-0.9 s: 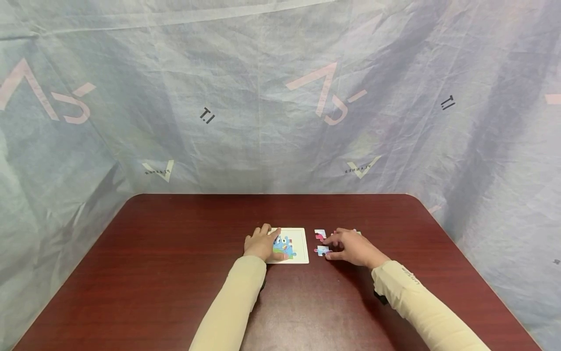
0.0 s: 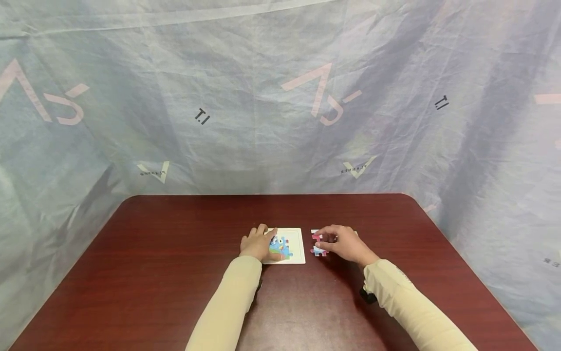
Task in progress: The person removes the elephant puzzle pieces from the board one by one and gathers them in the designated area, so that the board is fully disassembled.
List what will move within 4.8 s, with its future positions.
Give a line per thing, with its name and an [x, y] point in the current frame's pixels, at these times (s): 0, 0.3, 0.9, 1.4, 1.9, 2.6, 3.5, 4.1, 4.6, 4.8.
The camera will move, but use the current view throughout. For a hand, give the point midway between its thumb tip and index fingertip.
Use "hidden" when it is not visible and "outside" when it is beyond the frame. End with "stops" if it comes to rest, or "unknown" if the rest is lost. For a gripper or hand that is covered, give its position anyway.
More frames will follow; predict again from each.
right hand: [319, 241] [311, 241] [297, 244] [290, 246] [286, 244] [285, 244] [289, 243] stops

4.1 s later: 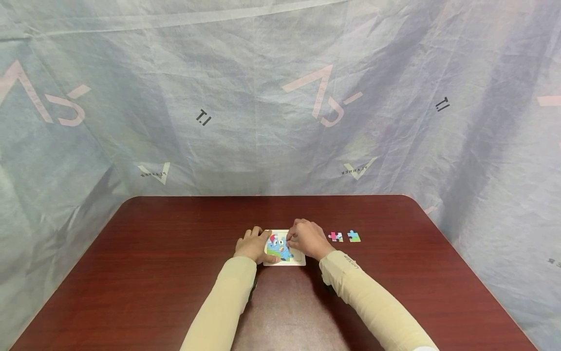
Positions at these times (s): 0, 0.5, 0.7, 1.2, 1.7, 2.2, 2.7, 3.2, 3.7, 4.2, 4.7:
elephant face puzzle piece: [283, 244] [283, 243] [283, 243] [284, 245] [284, 243] [284, 243] [283, 244] [286, 240] [295, 237] [308, 236] [323, 238]
right hand: [289, 244] [289, 243] [291, 243] [291, 249] [292, 250] [286, 245] [285, 248] [288, 245] [296, 239] [311, 240] [326, 243]

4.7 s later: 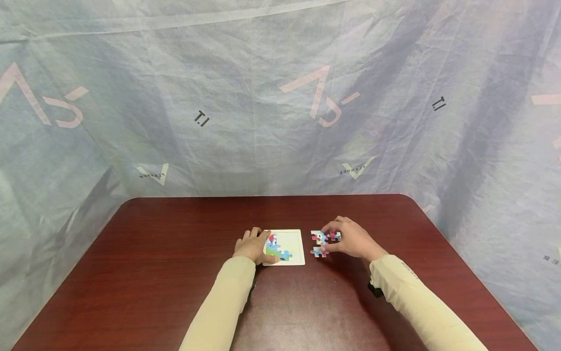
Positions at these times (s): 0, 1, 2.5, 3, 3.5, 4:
elephant face puzzle piece: [322, 238] [339, 249] stops
right hand: [325, 242] [340, 252] [327, 242] [312, 245] [301, 248] [291, 252]

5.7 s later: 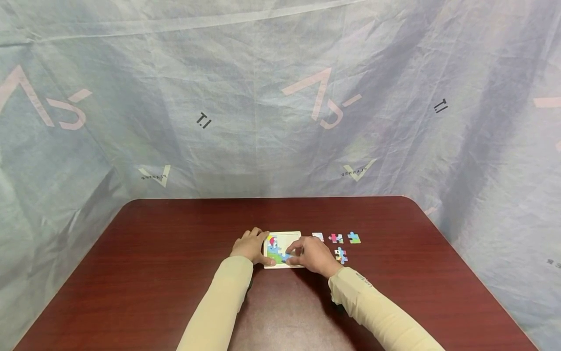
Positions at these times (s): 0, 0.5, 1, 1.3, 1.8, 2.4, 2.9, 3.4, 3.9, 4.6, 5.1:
blue and green puzzle piece: [285, 258] [284, 258] [285, 257] [285, 257] [289, 252] [289, 253] [295, 247] [315, 246] [334, 249] [353, 251] [359, 254]
right hand: [290, 259] [289, 258] [291, 257] [291, 258] [295, 254] [294, 256] [301, 250] [320, 247] [339, 250] [358, 252] [364, 255]

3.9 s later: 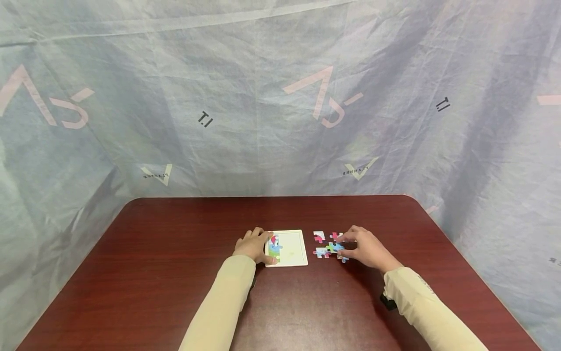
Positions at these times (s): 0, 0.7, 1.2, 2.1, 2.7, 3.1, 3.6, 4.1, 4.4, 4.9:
blue and green puzzle piece: [335, 248] [354, 250] [360, 252] stops
right hand: [341, 249] [359, 251] [365, 254] [334, 244] [302, 241] [287, 241] [280, 242] stops

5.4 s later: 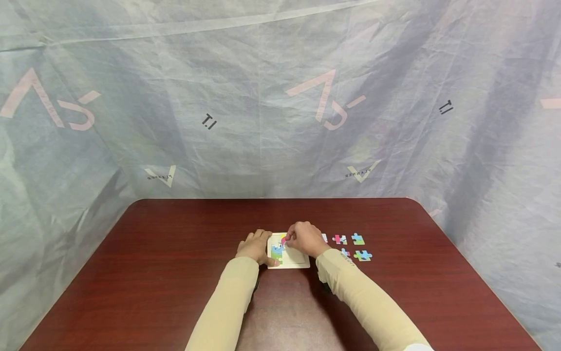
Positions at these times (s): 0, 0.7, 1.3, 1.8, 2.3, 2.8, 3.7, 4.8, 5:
yellow and red puzzle piece: [285, 240] [288, 242] [289, 242] [294, 240] [305, 241] [317, 250] [327, 270] stops
right hand: [290, 243] [293, 244] [295, 243] [299, 241] [310, 243] [323, 250] [334, 271] [308, 247] [298, 246]

